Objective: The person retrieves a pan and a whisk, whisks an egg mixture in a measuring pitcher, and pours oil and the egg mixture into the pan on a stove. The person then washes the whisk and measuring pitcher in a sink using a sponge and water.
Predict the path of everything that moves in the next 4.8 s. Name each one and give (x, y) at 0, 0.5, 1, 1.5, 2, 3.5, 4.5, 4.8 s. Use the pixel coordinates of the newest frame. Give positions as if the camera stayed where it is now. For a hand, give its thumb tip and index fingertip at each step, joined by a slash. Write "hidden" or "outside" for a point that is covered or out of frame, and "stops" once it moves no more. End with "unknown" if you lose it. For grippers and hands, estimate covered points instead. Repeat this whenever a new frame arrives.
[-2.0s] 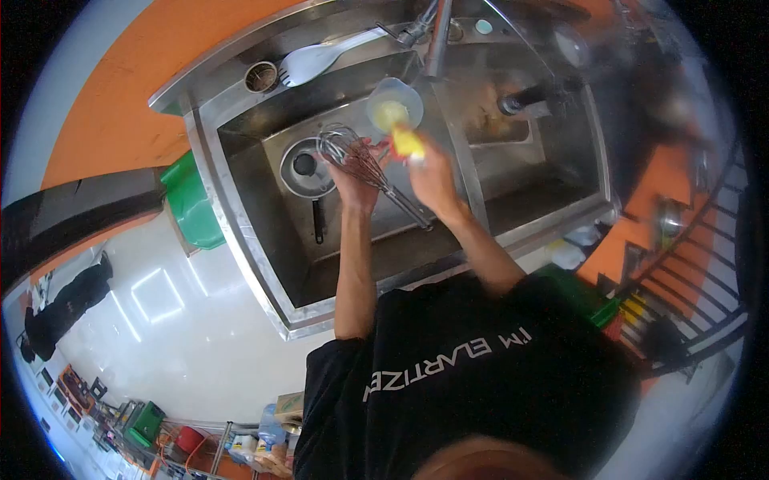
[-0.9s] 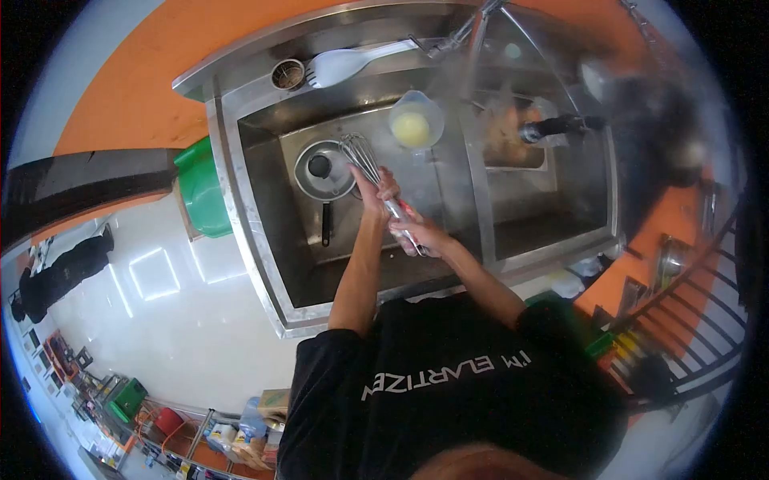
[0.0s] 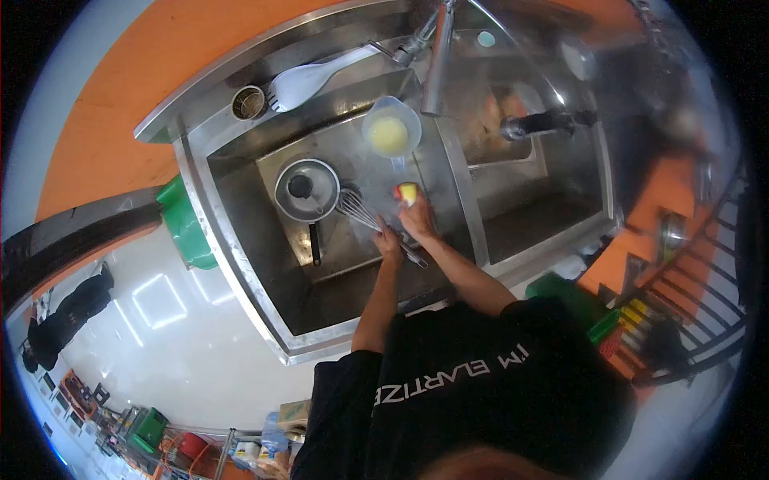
metal wire whisk: (380, 227) (399, 233) (418, 227) stops
clear plastic measuring pitcher: (392, 130) (395, 136) (364, 188) (370, 185) (376, 197) (393, 213) (387, 217) (386, 212)
yellow and red sponge: (406, 193) (400, 163) (415, 199) (405, 238) (409, 252) (367, 222) stops
left hand: (384, 214)/(394, 224) (409, 220)/(405, 217) (359, 212)/(341, 206) (345, 220)/(388, 216) (388, 229)/(371, 206) (389, 257)/(351, 215) (384, 255)/(356, 215) (373, 255)/(352, 214)
right hand: (403, 199)/(402, 190) (385, 168)/(389, 166) (422, 176)/(411, 178) (396, 248)/(392, 237) (415, 265)/(405, 244) (359, 231)/(363, 223) (363, 235)/(363, 226) (353, 229)/(346, 223)

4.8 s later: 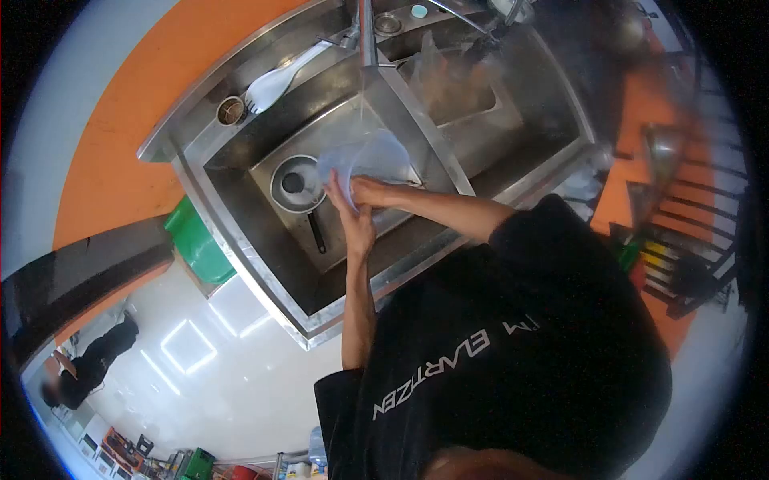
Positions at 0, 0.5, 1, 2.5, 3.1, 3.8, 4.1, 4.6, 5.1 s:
clear plastic measuring pitcher: (364, 168) (365, 182) (366, 184) (393, 219) (383, 178) (371, 185) (376, 127) (349, 110) (345, 100)
yellow and red sponge: (353, 190) (341, 170) (330, 172) (353, 195) (434, 137) (521, 84) outside stops
left hand: (361, 209)/(333, 173) (377, 211)/(334, 188) (370, 208)/(331, 197) (356, 223)/(362, 190) (364, 204)/(354, 164) (353, 208)/(337, 186) (362, 154)/(342, 132) (348, 130)/(321, 112) (348, 126)/(319, 108)
right hand: (342, 197)/(335, 194) (348, 168)/(336, 171) (329, 181)/(328, 184) (381, 208)/(379, 201) (359, 210)/(363, 207) (513, 64)/(513, 70) outside outside (519, 77)/(514, 78)

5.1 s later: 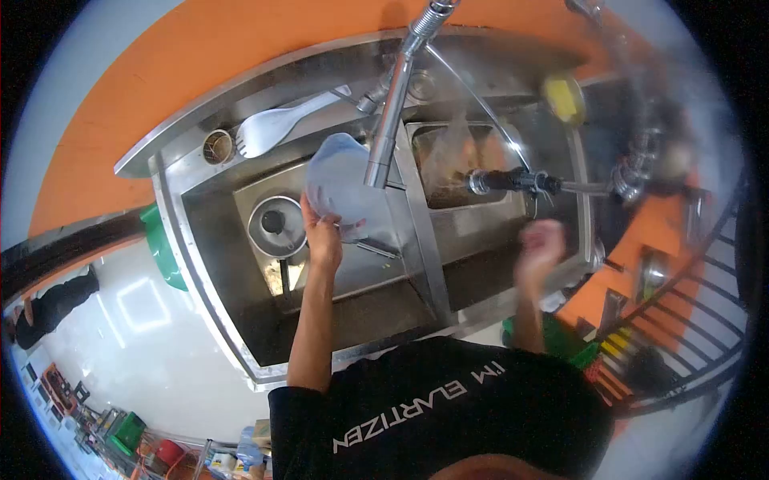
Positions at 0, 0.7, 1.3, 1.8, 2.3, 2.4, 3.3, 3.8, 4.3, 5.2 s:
clear plastic measuring pitcher: (344, 184) (339, 168) (333, 191) (354, 170) (357, 180) (346, 179) (377, 189) (306, 181) (338, 164) (364, 199)
spring-hose faucet sprayer: (523, 182) (523, 182) (523, 182) (523, 182) (523, 182) (523, 182) (523, 182) (523, 182) (523, 182) (490, 216)
left hand: (338, 218)/(313, 183) (335, 203)/(305, 173) (323, 218)/(299, 190) (339, 185)/(315, 160) (347, 198)/(319, 171) (336, 200)/(313, 175) (332, 164)/(335, 167) (367, 191)/(355, 159) (379, 163)/(374, 159) (382, 229)/(388, 216)
right hand: (544, 222)/(537, 221) (359, 157)/(364, 141) (356, 150)/(351, 154) (365, 181)/(354, 165) (376, 192)/(372, 173) (389, 191)/(390, 163) (417, 171)/(428, 157) (361, 158)/(360, 148) (424, 194)/(421, 181) (487, 230)/(502, 211)

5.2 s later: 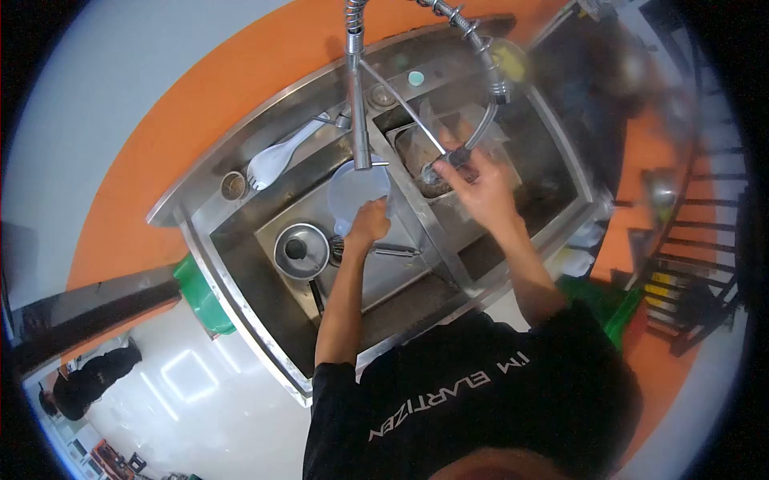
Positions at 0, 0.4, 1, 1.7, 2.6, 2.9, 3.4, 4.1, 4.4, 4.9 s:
clear plastic measuring pitcher: (359, 196) (359, 203) (332, 189) (335, 199) (337, 202) (328, 196) (348, 168) (327, 204) (341, 190) (350, 226)
spring-hose faucet sprayer: (451, 162) (368, 194) (324, 195) (334, 198) stops
left hand: (382, 216)/(384, 205) (388, 226)/(384, 214) (354, 217)/(355, 206) (351, 232)/(357, 223) (345, 232)/(347, 227) (317, 212)/(321, 215) (333, 195)/(343, 193) (367, 210)/(366, 206) (380, 214)/(375, 214) (325, 266)/(322, 256)
right hand: (443, 166)/(453, 150) (363, 207)/(370, 181) (356, 215)/(335, 188) (354, 184)/(356, 171) (355, 181)/(355, 182) (345, 178)/(343, 169) (349, 169)/(349, 149) (363, 229)/(363, 196) (357, 227)/(358, 214) (367, 210)/(370, 206)

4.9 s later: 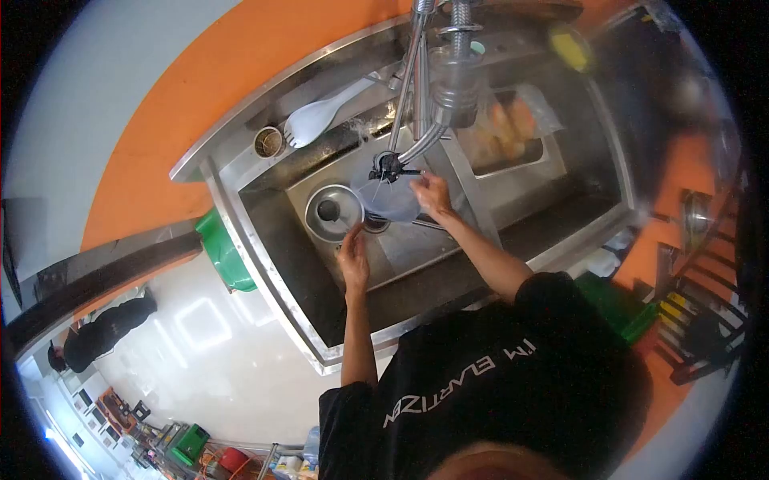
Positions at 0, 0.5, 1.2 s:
clear plastic measuring pitcher: (392, 194) (386, 168) (392, 166)
left hand: (363, 235)/(360, 225) (370, 228)/(368, 219) (414, 181)/(360, 150)
right hand: (413, 180)/(415, 176) (424, 167)/(426, 154) (423, 166)/(423, 151)

